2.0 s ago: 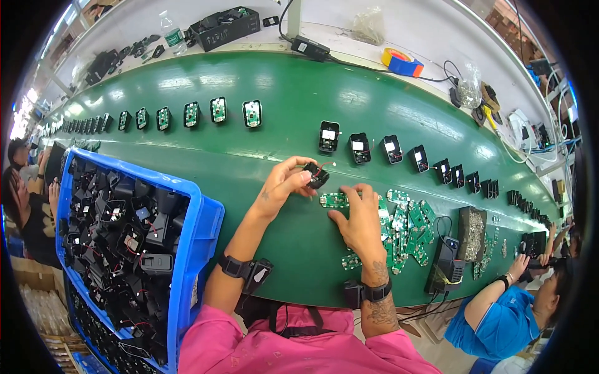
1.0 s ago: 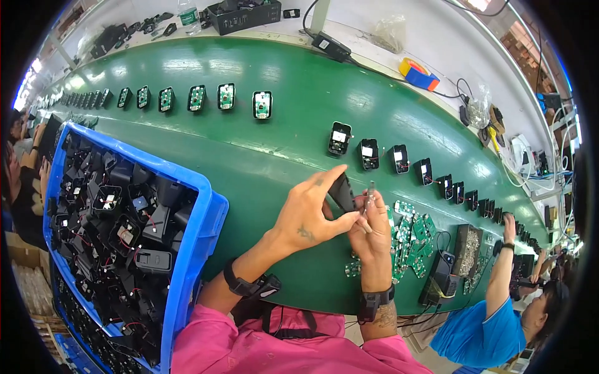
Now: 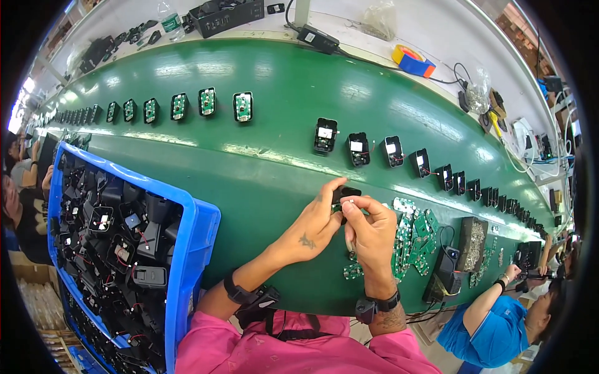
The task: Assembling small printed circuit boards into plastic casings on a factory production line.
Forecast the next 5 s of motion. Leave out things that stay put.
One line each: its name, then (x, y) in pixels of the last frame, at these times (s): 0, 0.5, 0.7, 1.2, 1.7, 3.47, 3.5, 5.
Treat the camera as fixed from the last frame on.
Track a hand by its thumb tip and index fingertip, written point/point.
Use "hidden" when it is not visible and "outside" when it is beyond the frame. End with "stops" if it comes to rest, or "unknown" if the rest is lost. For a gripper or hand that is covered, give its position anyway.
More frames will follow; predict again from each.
black plastic casing: (347, 198) (334, 194) (336, 193) (335, 193) (351, 195) (358, 196) stops
green circuit board: (344, 207) (326, 204) (327, 203) (333, 203) (353, 203) (357, 208) stops
left hand: (342, 212)/(341, 179) (329, 206)/(329, 177) (329, 207)/(333, 178) (338, 204)/(334, 173) (342, 208)/(341, 174) (340, 217)/(359, 179) (341, 217)/(359, 178) (344, 214)/(355, 176)
right hand: (347, 204)/(343, 201) (337, 204)/(327, 196) (340, 205)/(326, 198) (343, 209)/(330, 203) (353, 211)/(338, 205) (357, 217)/(356, 215) stops

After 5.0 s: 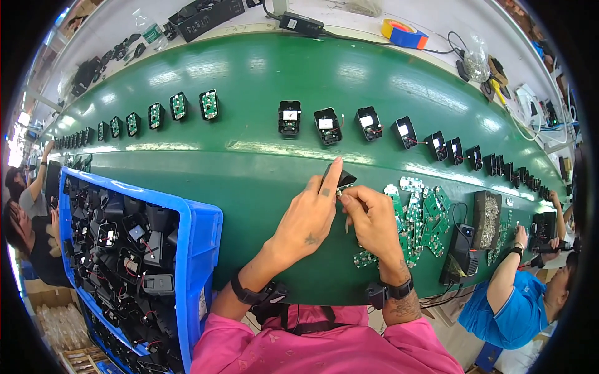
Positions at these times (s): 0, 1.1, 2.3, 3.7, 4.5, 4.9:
black plastic casing: (342, 180) (343, 175) (347, 181) (375, 185) (320, 154) (249, 108)
green circuit board: (343, 191) (346, 184) (346, 192) (376, 191) (322, 155) (249, 107)
left hand: (331, 199)/(335, 158) (328, 200)/(335, 159) (319, 198)/(315, 166) (346, 201)/(357, 174) (298, 159)/(299, 137) (235, 114)/(222, 95)
right hand: (345, 199)/(344, 200) (345, 200)/(345, 198) (327, 201)/(325, 201) (367, 196)/(369, 208) (351, 199)/(358, 170) (358, 196)/(357, 187)

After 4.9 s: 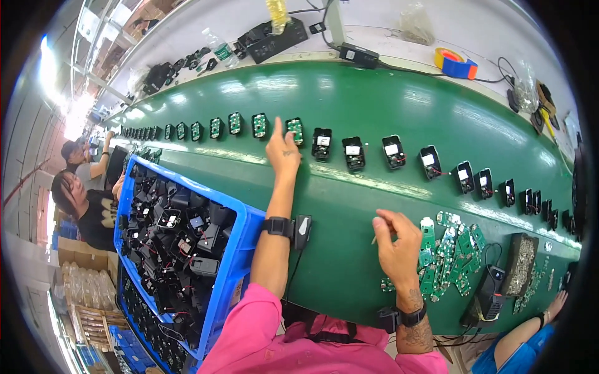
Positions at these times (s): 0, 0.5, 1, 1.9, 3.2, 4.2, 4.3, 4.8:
black plastic casing: (322, 143) (324, 144) (388, 236) (395, 227) (386, 211) (397, 213) (400, 216) (403, 216)
green circuit board: (427, 231) (425, 229) (416, 210) (401, 220) (376, 220) (391, 227) (391, 230) (403, 230)
left hand: (287, 135)/(276, 117) (319, 157)/(317, 123) (393, 246)/(393, 232) (397, 240)/(398, 227) (363, 218)/(363, 188) (382, 233)/(390, 197) (383, 236)/(394, 199) (388, 242)/(402, 204)
right hand: (382, 220)/(383, 211) (427, 240)/(440, 230) (418, 222)/(422, 208) (410, 231)/(413, 224) (379, 229)/(382, 222) (397, 236)/(399, 237) stops

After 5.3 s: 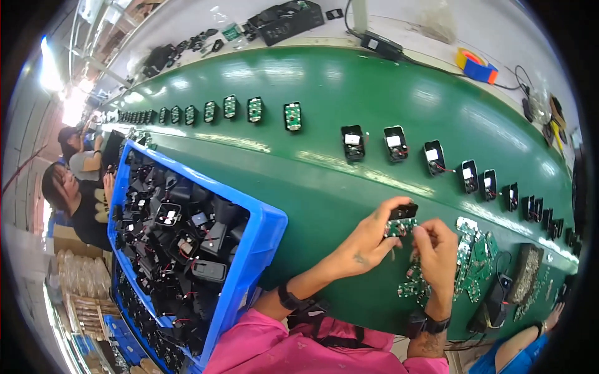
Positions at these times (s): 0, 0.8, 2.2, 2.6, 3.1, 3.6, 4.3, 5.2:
black plastic casing: (402, 215) (409, 224) (408, 221) (408, 222) (410, 223) (413, 224) (355, 185) (332, 130)
green circuit board: (402, 227) (407, 246) (407, 222) (408, 223) (409, 224) (411, 224) hidden (331, 128)
black plastic casing: (353, 143) (353, 143) (353, 143) (353, 143) (353, 143) (353, 143) (353, 143) (382, 164)
left hand: (396, 236)/(405, 196) (400, 238)/(414, 210) (399, 224)/(400, 201) (399, 224)/(402, 203) (402, 227)/(408, 202) (404, 228)/(412, 204) (338, 181)/(358, 184) (324, 131)/(317, 119)
right hand: (417, 230)/(417, 233) (417, 228)/(416, 240) (412, 223)/(413, 215) (414, 225)/(417, 206) (415, 224)/(420, 198) (416, 222)/(420, 198) (390, 199)/(391, 164) (382, 179)/(391, 139)

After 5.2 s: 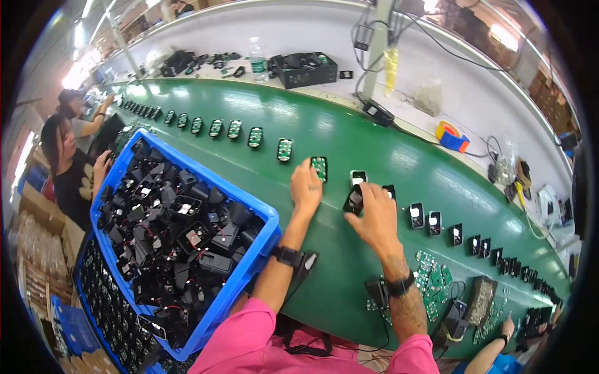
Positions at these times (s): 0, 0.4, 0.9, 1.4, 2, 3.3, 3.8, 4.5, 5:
black plastic casing: (355, 200) (368, 277) (334, 291) (330, 288) (350, 283) (343, 301) (351, 313) (350, 305) (348, 284)
green circuit board: (424, 257) (424, 257) (424, 257) (424, 251) (383, 263) (347, 303) (351, 318) (351, 309) (352, 288)
left hand: (313, 169)/(309, 159) (349, 246)/(348, 229) (334, 294)/(336, 275) (326, 289)/(327, 272) (344, 280)/(343, 273) (338, 308)/(343, 280) (344, 322)/(348, 295) (346, 314)/(349, 286) (348, 295)/(353, 274)
right hand: (353, 213)/(364, 183) (353, 292)/(379, 261) (349, 307)/(351, 305) (417, 259)/(423, 248) (388, 271)/(389, 262) (357, 310)/(361, 303) (356, 318)/(355, 314) (361, 311)/(359, 312) (358, 291)/(359, 291)

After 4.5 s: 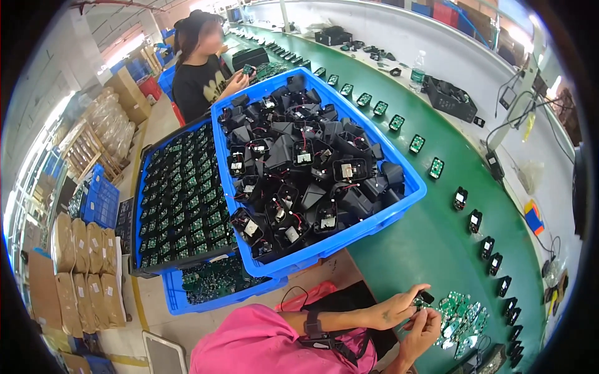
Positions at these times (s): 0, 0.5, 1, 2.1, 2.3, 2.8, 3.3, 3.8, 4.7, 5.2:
black plastic casing: (424, 299) (430, 283) (429, 280) (422, 266) (421, 266) (415, 264) (418, 266) (422, 262) (419, 266) (427, 264)
green circuit board: (420, 305) (426, 287) (427, 279) (423, 265) (425, 264) (421, 262) (423, 266) (422, 264) (431, 264) (427, 263)
left hand: (413, 308)/(427, 284) (420, 294)/(434, 276) (425, 289)/(431, 278) (414, 277)/(427, 257) (412, 279)/(425, 258) (413, 276)/(421, 256) (410, 279)/(423, 260) (413, 268)/(426, 251) (411, 274)/(424, 252) (419, 272)/(431, 247)
right hand: (424, 312)/(421, 312) (430, 293)/(427, 295) (430, 288)/(429, 290) (423, 280)/(423, 280) (421, 279)/(422, 280) (422, 272)/(424, 275) (419, 276)/(418, 277) (414, 280)/(411, 287) (425, 278)/(421, 286) (419, 279)/(415, 286)

